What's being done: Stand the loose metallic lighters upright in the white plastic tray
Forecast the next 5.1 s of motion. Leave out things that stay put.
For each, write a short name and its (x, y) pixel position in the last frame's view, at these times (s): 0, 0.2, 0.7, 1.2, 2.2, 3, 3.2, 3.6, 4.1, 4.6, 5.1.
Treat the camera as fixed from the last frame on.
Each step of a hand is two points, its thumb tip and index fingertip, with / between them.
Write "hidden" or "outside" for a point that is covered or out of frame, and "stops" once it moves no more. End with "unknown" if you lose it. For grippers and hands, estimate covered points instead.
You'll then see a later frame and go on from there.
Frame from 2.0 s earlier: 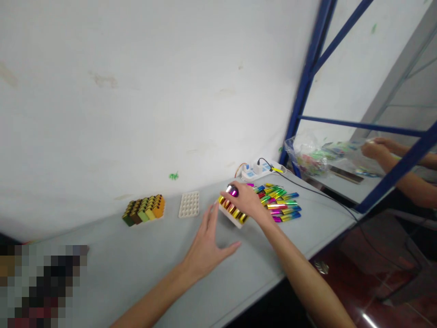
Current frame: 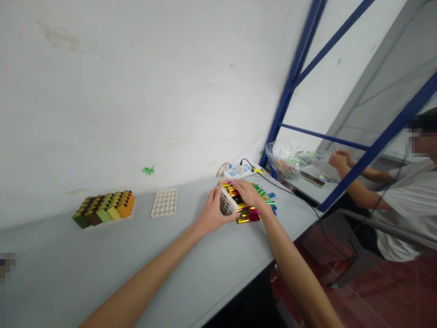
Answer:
white plastic tray: (228, 203) (228, 203) (229, 203) (227, 204) (222, 209) (219, 210) (215, 209) (210, 208) (170, 232) (160, 261) (131, 260)
bunch of metallic lighters: (240, 200) (242, 202) (243, 203) (243, 202) (237, 209) (235, 211) (232, 210) (231, 209) (224, 209) stops
left hand: (237, 214)/(224, 182) (237, 213)/(224, 182) (237, 214)/(225, 183) (238, 214)/(225, 183) (229, 219)/(224, 192) (226, 218)/(219, 192) (223, 220)/(217, 191) (217, 220)/(213, 189) (183, 241)/(170, 227) (152, 282)/(157, 254) (135, 275)/(138, 257)
right hand: (234, 185)/(228, 185) (238, 183)/(232, 188) (240, 181)/(235, 189) (238, 184)/(236, 189) (224, 191)/(222, 199) (224, 189)/(222, 196) (221, 192)/(217, 192) (215, 200)/(210, 200) (235, 178)/(227, 182) (220, 231)/(210, 220) (162, 226)/(158, 220)

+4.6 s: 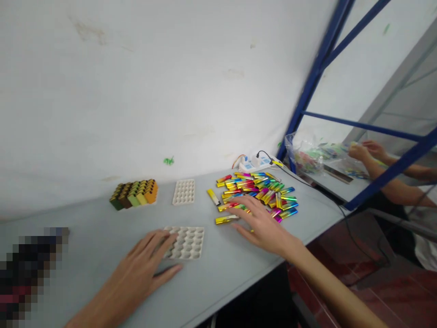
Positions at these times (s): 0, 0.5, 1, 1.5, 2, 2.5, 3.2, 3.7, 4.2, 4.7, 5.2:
white plastic tray: (184, 243) (152, 242) (160, 254) (179, 240) (169, 256) (169, 257) (176, 253) stops
white plastic tray: (184, 191) (183, 193) (177, 220) (187, 214) (182, 224) (177, 227) (174, 226) (171, 230) stops
silver and gold lighter: (213, 197) (213, 197) (213, 197) (212, 198) (198, 199) (192, 200) (195, 202) (185, 205) (175, 211) (175, 213) (171, 212)
left hand: (176, 260)/(180, 237) (161, 253)/(163, 238) (165, 262)/(169, 247) (190, 253)/(189, 238) (196, 268)/(188, 248) (195, 270)/(188, 250) (193, 265)/(188, 248) (195, 267)/(191, 250) (201, 271)/(197, 251) (198, 270)/(195, 250) (193, 264)/(192, 245)
right hand: (237, 221)/(228, 210) (183, 212)/(179, 207) (182, 224)/(182, 222) (213, 198)/(214, 195) (199, 198)/(201, 196) (191, 199)/(196, 193) (187, 199)/(202, 212) (185, 201)/(183, 202) (178, 207)/(179, 207) (188, 211)/(184, 204) (230, 195)/(230, 196)

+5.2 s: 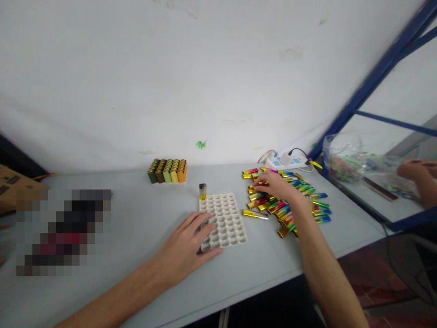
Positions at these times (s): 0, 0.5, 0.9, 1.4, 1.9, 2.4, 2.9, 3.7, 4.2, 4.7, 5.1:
red and gold lighter: (259, 183) (243, 172) (233, 185) (233, 186) (231, 184) (215, 188) (212, 193) stops
silver and gold lighter: hidden hidden hidden hidden hidden hidden hidden (247, 178) (245, 180) (231, 186) (231, 186)
blue and gold lighter: hidden hidden hidden hidden hidden hidden hidden hidden hidden (247, 197) (238, 189)
right hand: (255, 187)/(254, 188) (242, 173)/(240, 173) (226, 184)/(231, 187) (228, 174)/(233, 194) (228, 173)/(222, 185) (215, 188)/(217, 185) (211, 198)/(208, 192) (247, 185)/(248, 183) (240, 182)/(240, 180) (253, 200)/(250, 194) (243, 190)/(243, 185)

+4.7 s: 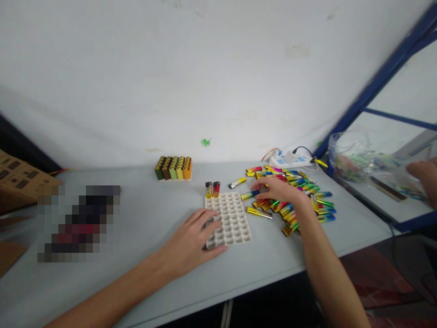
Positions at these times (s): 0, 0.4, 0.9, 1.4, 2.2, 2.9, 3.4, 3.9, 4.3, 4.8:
white plastic tray: (228, 230) (228, 230) (228, 230) (227, 234) (219, 230) (220, 228) (224, 233) (225, 231) (223, 222) (223, 222)
white plastic tray: (224, 203) (224, 203) (224, 203) (221, 206) (214, 204) (216, 202) (221, 206) stops
silver and gold lighter: (209, 190) (209, 190) (209, 190) (207, 192) (199, 190) (199, 189) (206, 192) stops
red and gold lighter: (216, 190) (216, 190) (216, 190) (215, 192) (208, 190) (207, 189) (213, 191) stops
blue and gold lighter: (251, 194) (241, 186) (202, 180) (202, 180) (234, 173) (237, 182) (224, 185) (221, 190) stops
left hand: (222, 245)/(222, 228) (222, 245)/(223, 227) (222, 245)/(222, 228) (223, 252)/(222, 232) (216, 246)/(215, 229) (215, 242)/(214, 226) (218, 250)/(217, 231) (217, 248)/(217, 231) (218, 235)/(210, 226) (217, 233)/(210, 222)
right hand: (256, 197)/(253, 192) (246, 188)/(246, 183) (223, 198)/(223, 187) (212, 176)/(211, 178) (235, 176)/(234, 170) (233, 173)/(234, 187) (225, 183)/(224, 180) (218, 191)/(220, 185) (218, 192)/(220, 198) (219, 194)/(221, 201)

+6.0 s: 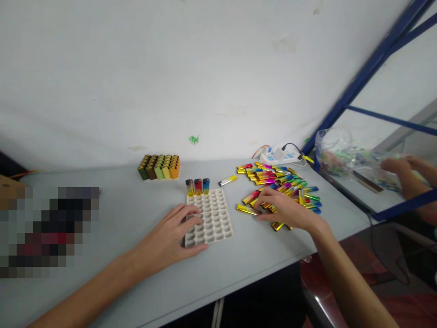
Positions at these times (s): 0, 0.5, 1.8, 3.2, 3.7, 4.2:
green and gold lighter: hidden hidden (272, 204) (223, 186) (228, 183) (226, 181)
right hand: (258, 217)/(256, 212) (287, 207)/(285, 207) (269, 209)/(265, 206) (216, 184)/(222, 188) (224, 171)/(229, 190) (224, 169)/(217, 183)

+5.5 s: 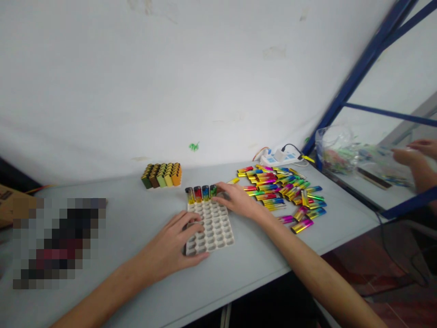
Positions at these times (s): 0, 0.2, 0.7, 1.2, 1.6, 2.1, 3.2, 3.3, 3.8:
right hand: (213, 198)/(213, 192) (230, 177)/(231, 182) (274, 189)/(268, 187) (275, 182)/(276, 190) (289, 182)/(285, 184) (301, 189)/(296, 179) (278, 189)/(279, 184) (275, 192)/(274, 189) (270, 186)/(271, 183)

